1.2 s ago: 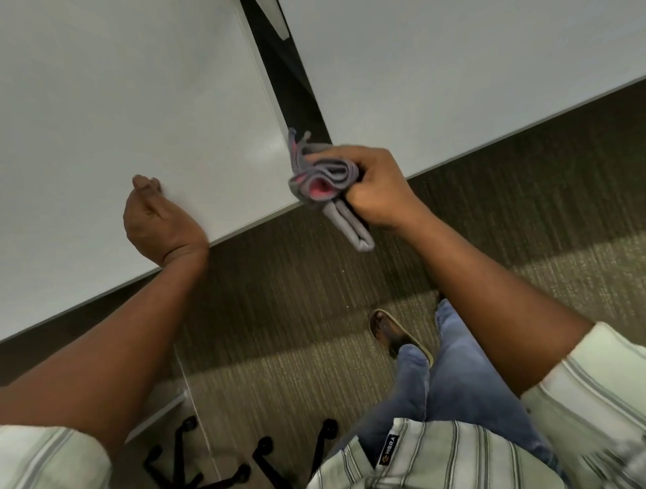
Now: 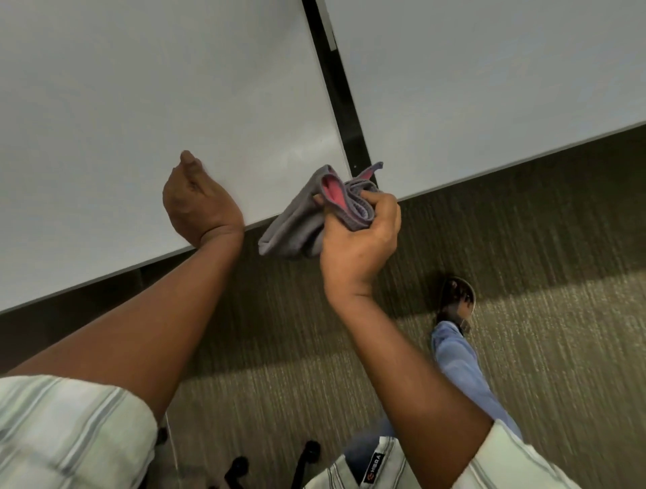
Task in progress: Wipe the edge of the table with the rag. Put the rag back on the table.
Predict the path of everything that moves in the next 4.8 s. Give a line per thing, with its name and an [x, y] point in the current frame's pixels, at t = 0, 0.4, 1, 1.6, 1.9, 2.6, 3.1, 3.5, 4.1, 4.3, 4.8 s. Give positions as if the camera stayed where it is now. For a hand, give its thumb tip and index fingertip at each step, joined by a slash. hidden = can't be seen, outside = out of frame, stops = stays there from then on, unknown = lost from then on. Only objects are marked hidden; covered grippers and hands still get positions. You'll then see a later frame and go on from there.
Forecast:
gray and pink rag: [318, 212] [329, 210] [341, 127] [345, 158] [346, 221] [262, 379] [204, 365] [128, 283] [88, 209] [67, 184] [60, 148]
left hand: [177, 157]/[206, 163] [178, 160]/[204, 168] [175, 161]/[201, 169] [173, 161]/[201, 171] [181, 169]/[200, 171] [198, 372]/[236, 367] [79, 354]/[114, 344] [46, 299]/[61, 289] [43, 216]/[46, 196] [30, 186]/[32, 171] [34, 162]/[36, 154]
right hand: [334, 196]/[358, 193] [349, 185]/[362, 174] [336, 110]/[340, 93] [345, 136]/[348, 132] [358, 186]/[359, 187] [309, 319]/[258, 298] [265, 252]/[217, 271] [132, 171]/[132, 212] [85, 128]/[124, 164] [86, 110]/[105, 139] [84, 94]/[96, 96]

